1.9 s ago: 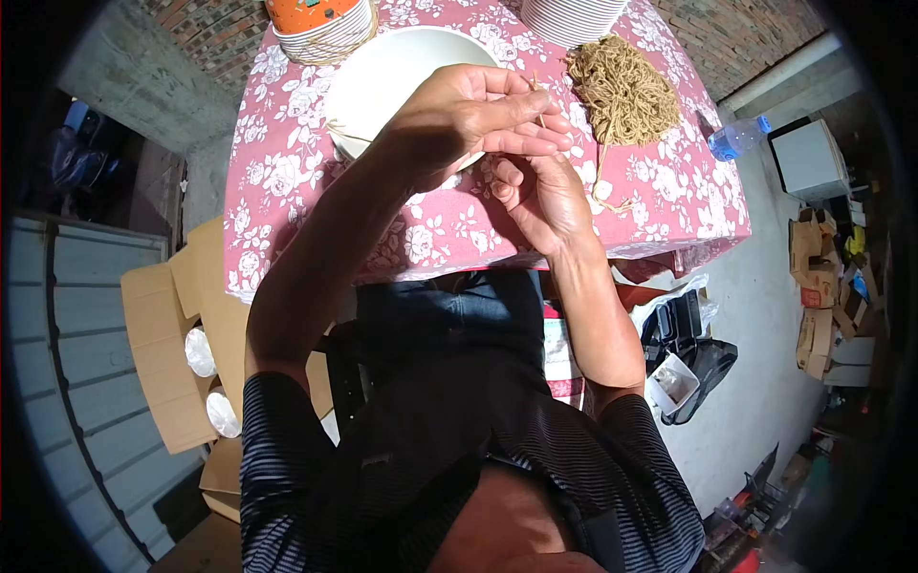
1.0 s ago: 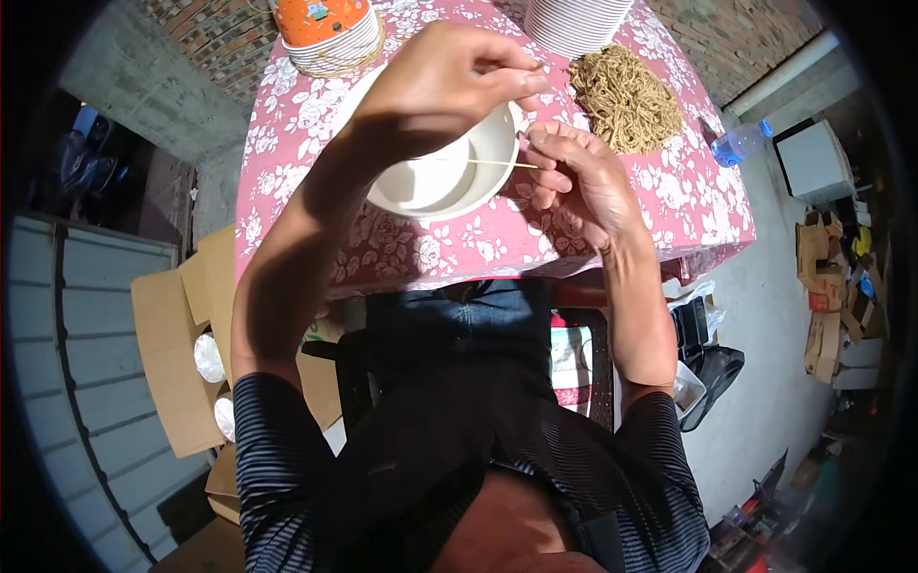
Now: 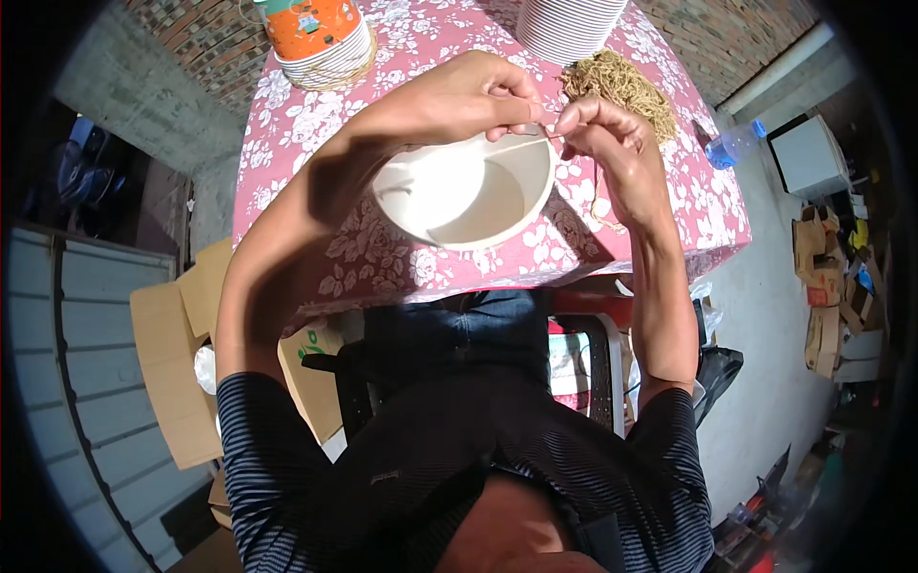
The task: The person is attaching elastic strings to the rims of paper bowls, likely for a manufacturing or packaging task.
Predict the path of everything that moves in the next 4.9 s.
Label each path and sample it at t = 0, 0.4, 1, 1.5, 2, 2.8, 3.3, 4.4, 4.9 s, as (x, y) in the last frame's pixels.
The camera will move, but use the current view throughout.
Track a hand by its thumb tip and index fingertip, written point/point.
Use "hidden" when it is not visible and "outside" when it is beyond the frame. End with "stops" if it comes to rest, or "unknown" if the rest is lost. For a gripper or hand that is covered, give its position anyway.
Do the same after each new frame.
orange paper bowl with white interior: (463, 179) (488, 174) (479, 175) (473, 169) (472, 169) (481, 184) (470, 196) (462, 220) (460, 215)
tan elastic string: (495, 150) (559, 184) (560, 158) (553, 158) (554, 158) (543, 163) (553, 183) (537, 216) (537, 214)
left hand: (541, 118)/(527, 125) (526, 122)/(516, 130) (533, 93)/(527, 95) (511, 60)/(506, 61) (476, 76)/(473, 79) (452, 132)/(441, 81) (432, 141)/(450, 105) (445, 127)/(438, 130) (447, 141)/(442, 139)
right hand: (576, 127)/(558, 128) (556, 141)/(556, 117) (557, 124)/(546, 136) (546, 125)/(541, 133) (546, 127)/(540, 134) (516, 110)/(525, 88) (483, 126)/(481, 107) (491, 140)/(501, 159) (488, 140)/(507, 162)

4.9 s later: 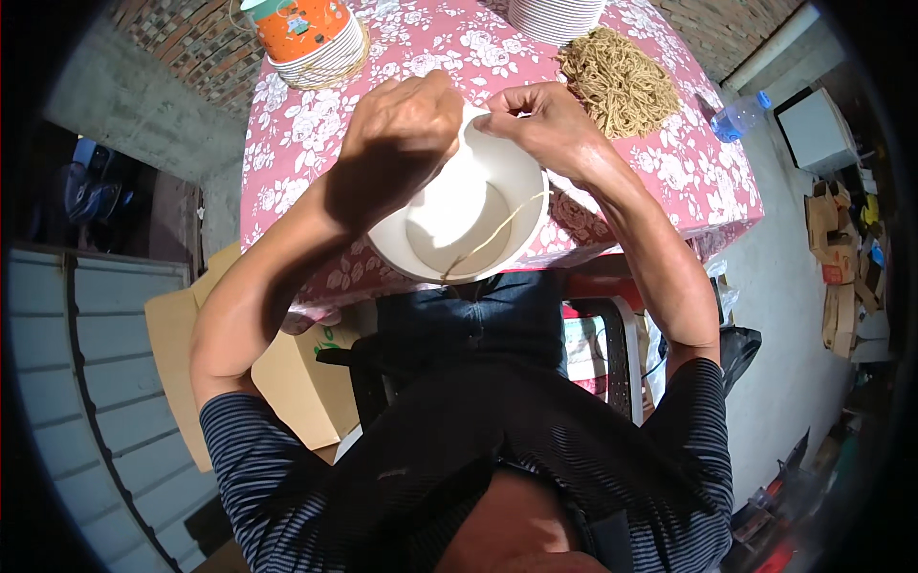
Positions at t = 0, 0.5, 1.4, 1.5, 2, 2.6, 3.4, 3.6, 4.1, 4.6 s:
orange paper bowl with white interior: (462, 201) (453, 198) (456, 187) (456, 180) (460, 197) (459, 201) (478, 230) (478, 234) (510, 223) (541, 207)
tan elastic string: (539, 195) (534, 194) (534, 181) (536, 177) (539, 195) (545, 195) (547, 180) (546, 183) (565, 155) (590, 158)
left hand: (442, 127)/(436, 126) (415, 145)/(408, 137) (419, 125)/(438, 94) (412, 127)/(436, 93) (448, 105)/(447, 75) (459, 101)/(455, 79) (463, 96)/(460, 87) (467, 100)/(466, 92) (467, 91)/(475, 87) (492, 123)/(496, 127)
right hand: (484, 124)/(506, 144) (476, 134)/(471, 111) (461, 111)/(438, 101) (462, 107)/(443, 98) (454, 76)/(453, 87) (499, 124)/(517, 140) (523, 136)/(548, 162) (510, 143)/(514, 153) (550, 80)/(517, 65) (539, 92)/(521, 90)

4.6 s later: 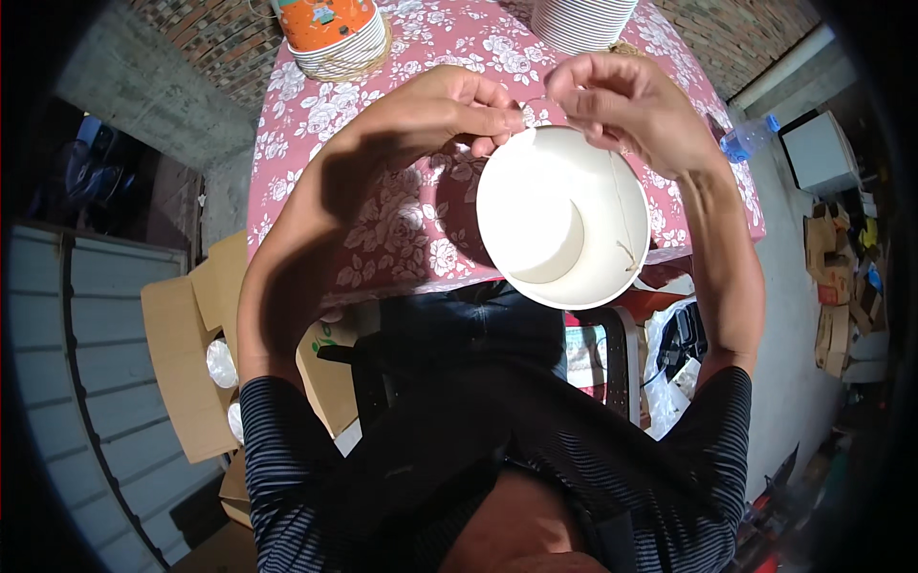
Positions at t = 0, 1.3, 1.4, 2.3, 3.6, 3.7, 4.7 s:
orange paper bowl with white interior: (562, 216) (521, 211) (522, 211) (538, 218) (537, 228) stops
tan elastic string: (612, 172) (536, 189) (539, 189) (547, 188) (554, 198) (555, 199) (553, 189)
left hand: (521, 131)/(522, 135) (478, 112)/(481, 94) (483, 124)/(487, 104) (492, 117)/(493, 116) (498, 124)/(497, 137) (499, 123)/(498, 137) (507, 131)/(506, 126)
right hand: (569, 105)/(551, 100) (498, 126)/(507, 145) (503, 127)/(512, 144) (506, 128)/(508, 133) (515, 139)/(512, 137) (515, 140)/(512, 137) (535, 110)/(530, 114)

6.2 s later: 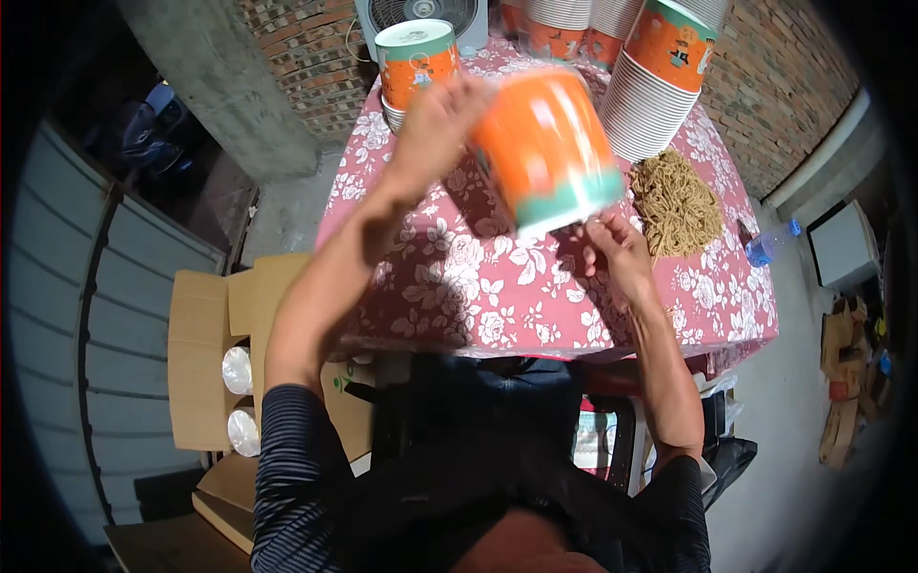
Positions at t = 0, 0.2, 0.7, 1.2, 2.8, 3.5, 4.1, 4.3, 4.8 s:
orange paper bowl with white interior: (548, 150) (454, 29) (406, 41) (424, 67) stops
orange paper bowl with white interior: (671, 43) (671, 43) (671, 43) (671, 43) (656, 42) (544, 203) (536, 204) stops
left hand: (495, 100)/(501, 98) (393, 17)/(406, 20) (366, 51)/(377, 54) (387, 90)/(393, 109) (637, 95)/(613, 58) (521, 263)/(532, 247) (603, 319)/(605, 307) (627, 305)/(624, 301) (635, 295)/(633, 301)
right hand: (590, 226)/(584, 222) (558, 248)/(548, 248) (540, 271)/(530, 277) (548, 261)/(541, 271) unknown

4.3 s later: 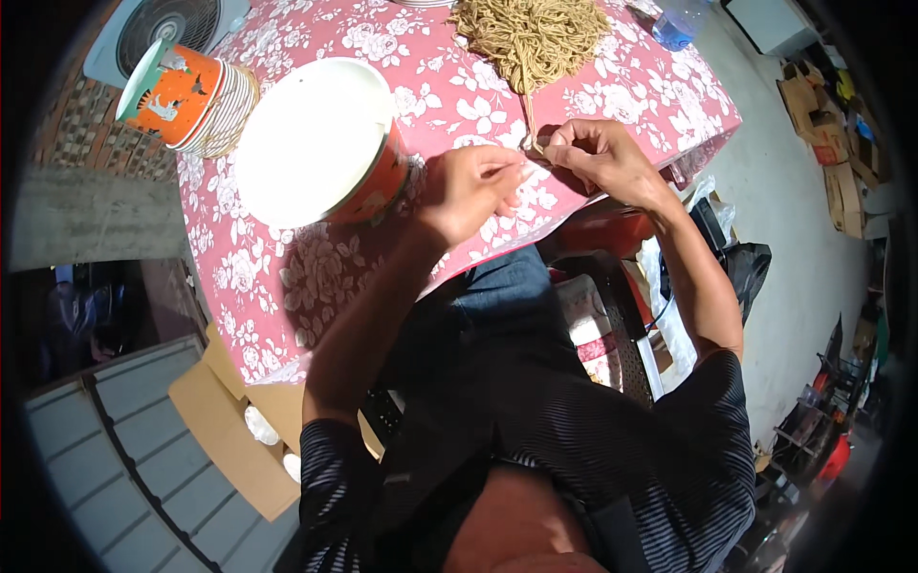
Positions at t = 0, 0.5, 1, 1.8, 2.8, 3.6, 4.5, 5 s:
tan elastic string: (529, 122) (533, 125) (504, 160) (463, 331) (446, 319) (434, 310) (428, 305) (433, 301)
left hand: (525, 170)/(523, 163) (529, 152)/(532, 158) (488, 225)/(486, 235) (418, 262)/(425, 257) (413, 268)/(419, 272) (307, 207)/(290, 183) (355, 218)/(336, 186) (364, 214)/(337, 183)
right hand: (551, 152)/(558, 165) (561, 139)/(560, 150) (616, 69)/(614, 72) (418, 277)/(400, 231) (455, 251)/(434, 207) (422, 206)/(416, 208) (412, 197)/(416, 198) (408, 193)/(415, 198)

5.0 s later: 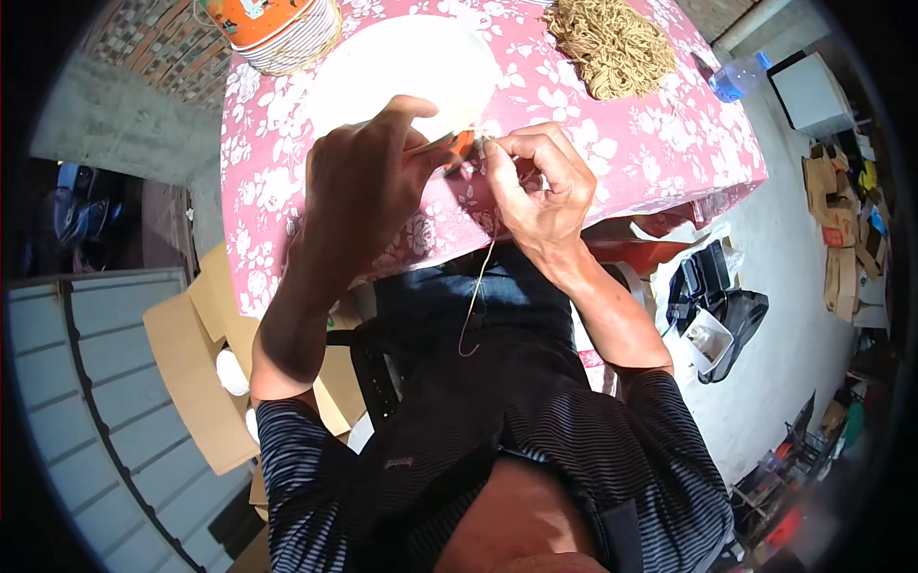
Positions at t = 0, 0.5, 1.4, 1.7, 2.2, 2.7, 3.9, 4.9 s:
orange paper bowl with white interior: (409, 80) (411, 79) (395, 89) (388, 92) (389, 96) (402, 111) (351, 100) (345, 119)
tan elastic string: (489, 254) (489, 254) (487, 256) (486, 254) (480, 253) (460, 245) (521, 206) (518, 177)
left hand: (446, 152)/(430, 114) (452, 155)/(429, 116) (447, 128)/(449, 138) (429, 123)/(440, 112) (434, 135)/(456, 115) (431, 97)/(435, 101) (487, 120)/(469, 124) (489, 149)/(490, 132)
right hand: (494, 144)/(501, 150) (486, 145)/(492, 153) (477, 143)/(480, 142) (468, 150)/(468, 150) (473, 143)/(474, 145) (451, 157)/(447, 166) (506, 171)/(507, 150) (515, 140)/(503, 138)

